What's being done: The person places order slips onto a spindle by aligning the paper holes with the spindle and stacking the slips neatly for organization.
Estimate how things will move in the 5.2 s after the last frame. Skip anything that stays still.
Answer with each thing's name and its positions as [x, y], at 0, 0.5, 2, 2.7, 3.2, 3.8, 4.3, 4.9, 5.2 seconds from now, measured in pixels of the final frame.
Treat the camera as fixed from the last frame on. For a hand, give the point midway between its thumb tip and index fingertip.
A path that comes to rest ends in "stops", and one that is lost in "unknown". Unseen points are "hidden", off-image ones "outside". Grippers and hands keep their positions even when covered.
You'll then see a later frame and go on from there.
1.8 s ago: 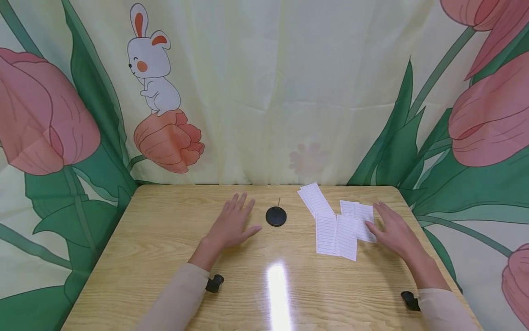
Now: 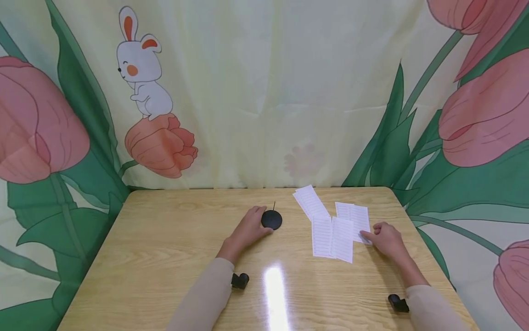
white printed order slip: [360, 224] [360, 224] [361, 225] [362, 223] [360, 223] [362, 220] [364, 212] [358, 202] [351, 198]
right hand: [374, 232] [373, 235] [375, 233] [374, 236] [376, 235] [378, 232] [382, 223] [375, 210] [371, 207]

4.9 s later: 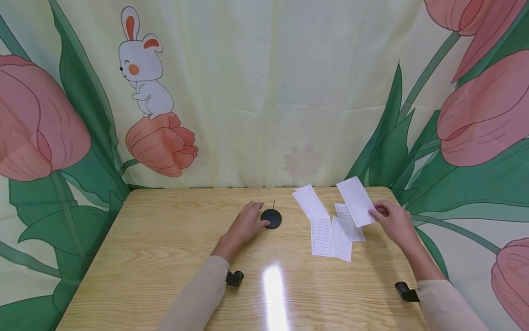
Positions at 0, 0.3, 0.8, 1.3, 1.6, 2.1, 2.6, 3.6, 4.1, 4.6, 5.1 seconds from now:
white printed order slip: [357, 201] [351, 197] [338, 194] [322, 194] [313, 195] [302, 199] [299, 200] stops
left hand: [269, 213] [268, 208] [268, 200] [273, 193] [277, 188] [280, 184] [278, 189] [278, 197] stops
right hand: [375, 210] [370, 206] [357, 202] [342, 201] [333, 202] [320, 204] [318, 204] stops

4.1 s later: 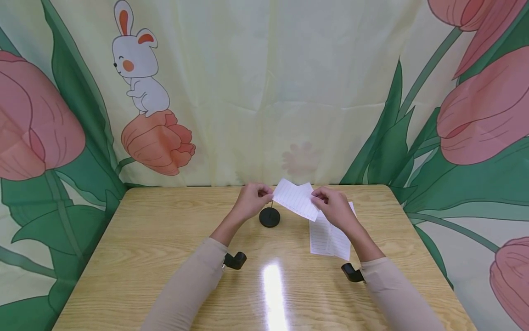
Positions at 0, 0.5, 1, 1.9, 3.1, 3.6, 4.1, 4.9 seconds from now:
white printed order slip: [296, 200] [295, 201] [294, 201] [292, 207] [289, 220] [288, 224] [286, 227] [287, 229]
left hand: [276, 197] [276, 198] [275, 198] [273, 202] [273, 206] stops
right hand: [314, 199] [314, 200] [313, 201] [310, 208] [304, 225] [303, 229] [301, 232] [310, 231]

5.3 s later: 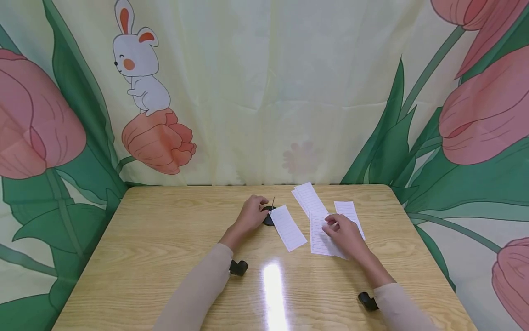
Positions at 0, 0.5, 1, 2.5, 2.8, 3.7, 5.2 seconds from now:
white printed order slip: [348, 213] [348, 213] [348, 213] [351, 219] [352, 219] [360, 214] [345, 202]
right hand: [328, 225] [354, 223] [367, 228] [367, 232] [368, 234] [378, 223] [365, 209]

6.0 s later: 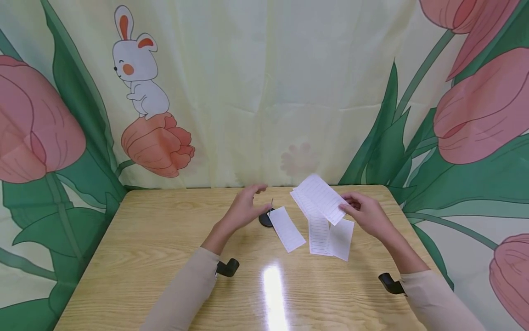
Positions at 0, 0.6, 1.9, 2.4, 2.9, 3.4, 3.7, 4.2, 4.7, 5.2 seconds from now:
white printed order slip: [322, 199] [303, 200] [295, 204] [295, 205] [295, 206] [294, 207] [294, 207] [292, 207] [292, 209] [292, 213]
right hand: [343, 205] [324, 205] [314, 209] [314, 209] [314, 211] [312, 212] [312, 212] [311, 213] [311, 214] [308, 219]

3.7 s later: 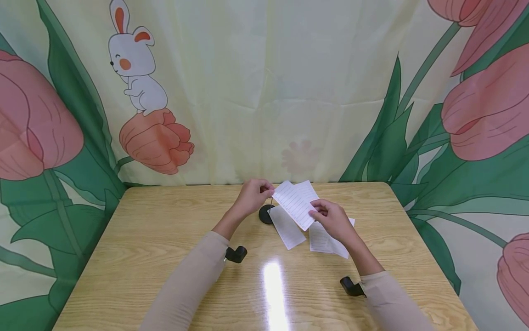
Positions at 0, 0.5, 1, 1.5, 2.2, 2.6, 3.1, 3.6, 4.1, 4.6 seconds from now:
white printed order slip: [294, 205] [292, 205] [292, 207] [292, 211] [289, 218] [287, 222] [287, 224] stops
left hand: [276, 193] [276, 193] [276, 194] [276, 197] [276, 201] [274, 205] [274, 208] stops
right hand: [312, 211] [311, 211] [311, 212] [309, 217] [306, 225] [304, 229] [303, 232] [303, 233] [304, 234] [317, 232]

